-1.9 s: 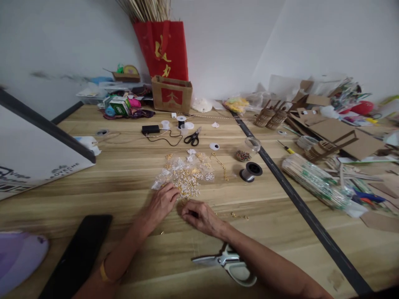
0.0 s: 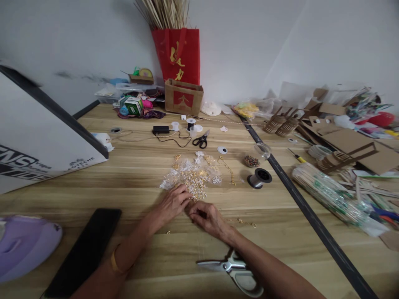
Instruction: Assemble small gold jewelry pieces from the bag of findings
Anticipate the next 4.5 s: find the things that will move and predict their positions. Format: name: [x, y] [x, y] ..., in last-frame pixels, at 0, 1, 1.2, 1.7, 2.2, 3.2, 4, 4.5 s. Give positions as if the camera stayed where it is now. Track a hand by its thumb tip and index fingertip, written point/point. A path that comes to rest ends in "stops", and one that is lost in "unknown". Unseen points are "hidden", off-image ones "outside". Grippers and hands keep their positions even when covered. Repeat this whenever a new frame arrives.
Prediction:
left hand: [189, 199]/[192, 202] [185, 194]/[184, 199] [184, 193]/[188, 195] [190, 195]/[192, 198] [189, 193]/[191, 195] [192, 198]/[205, 195] [188, 205]/[202, 198] [190, 206]/[206, 197]
right hand: [192, 216]/[191, 220] [193, 216]/[190, 218] [192, 215]/[191, 217] [192, 213]/[192, 216] [192, 215]/[191, 218] [194, 215]/[193, 220] [192, 222]/[189, 224] [192, 224]/[189, 227]

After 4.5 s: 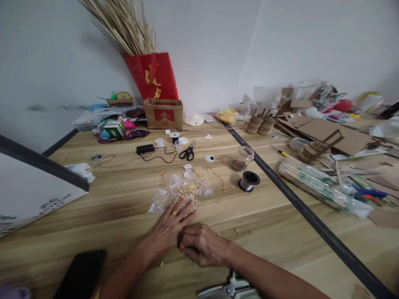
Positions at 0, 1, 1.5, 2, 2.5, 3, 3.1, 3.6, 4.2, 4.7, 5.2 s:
clear thread with gold beads: [236, 230] [238, 232] [238, 232] [237, 231] [237, 233] [198, 232] [198, 233] [199, 231] [198, 234] [199, 233] [205, 233]
left hand: [183, 227]/[198, 214] [182, 214]/[182, 219] [184, 229]/[182, 238] [183, 230]/[183, 238] [181, 230]/[179, 237] [180, 232]/[177, 240] [180, 232]/[177, 240] stops
right hand: [186, 250]/[183, 254] [187, 246]/[184, 252] [188, 234]/[187, 239] [187, 233]/[186, 235] [189, 229]/[187, 229] [212, 228]/[211, 229] [212, 233]/[213, 235] [226, 232]/[223, 235] [196, 229]/[197, 231] [198, 216]/[197, 219] [231, 228]/[232, 228]

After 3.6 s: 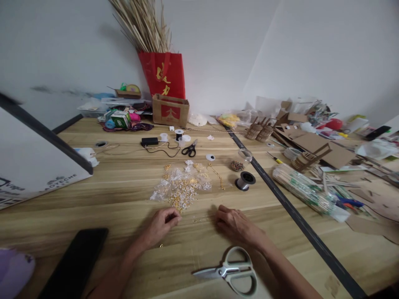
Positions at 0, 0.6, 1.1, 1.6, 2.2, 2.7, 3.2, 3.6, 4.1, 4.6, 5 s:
clear thread with gold beads: [198, 219] [197, 222] [198, 220] [203, 222] [207, 222] [208, 222] [207, 226] [201, 228] [230, 220] stops
right hand: [222, 223]/[219, 225] [195, 217]/[196, 219] [197, 206]/[196, 208] [227, 219]/[227, 219] [236, 225]/[236, 229] [245, 218]/[242, 219] [236, 217]/[237, 219] [212, 223]/[213, 225] [185, 226]/[185, 222] [189, 223]/[184, 221] [189, 222]/[187, 226]

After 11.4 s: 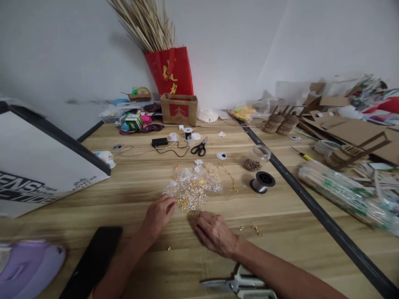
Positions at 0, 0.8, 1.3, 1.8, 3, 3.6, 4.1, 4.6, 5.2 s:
clear thread with gold beads: [242, 228] [240, 227] [239, 227] [239, 228] [240, 228] [211, 228] [211, 228] [211, 223] [211, 222]
left hand: [174, 203]/[178, 205] [184, 206]/[187, 210] [185, 205]/[189, 207] [188, 205]/[190, 209] [193, 215]/[194, 220] [180, 222]/[182, 228] [179, 223]/[180, 229] [180, 220]/[181, 226] [180, 220]/[181, 225]
right hand: [196, 228]/[196, 229] [196, 225]/[195, 227] [196, 225]/[195, 227] [196, 225]/[194, 228] [199, 219]/[197, 220] [231, 223]/[232, 224] stops

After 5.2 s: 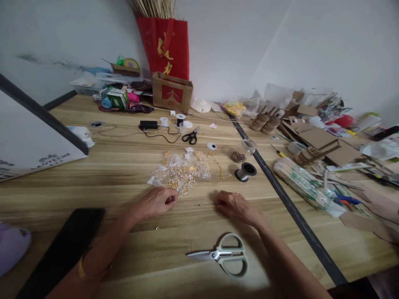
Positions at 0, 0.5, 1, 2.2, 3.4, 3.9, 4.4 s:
clear thread with gold beads: [199, 204] [199, 205] [199, 205] [197, 208] [201, 206] [233, 210] [225, 209]
left hand: [170, 202]/[171, 207] [168, 203]/[169, 208] [168, 204]/[168, 209] [168, 205]/[169, 209] [169, 204]/[170, 208] [176, 207]/[178, 210] [181, 206]/[183, 209]
right hand: [219, 205]/[220, 207] [220, 206]/[220, 207] [219, 206]/[219, 207] [205, 207]/[203, 209] [209, 198]/[208, 200] [189, 208]/[186, 201] [190, 206]/[189, 208]

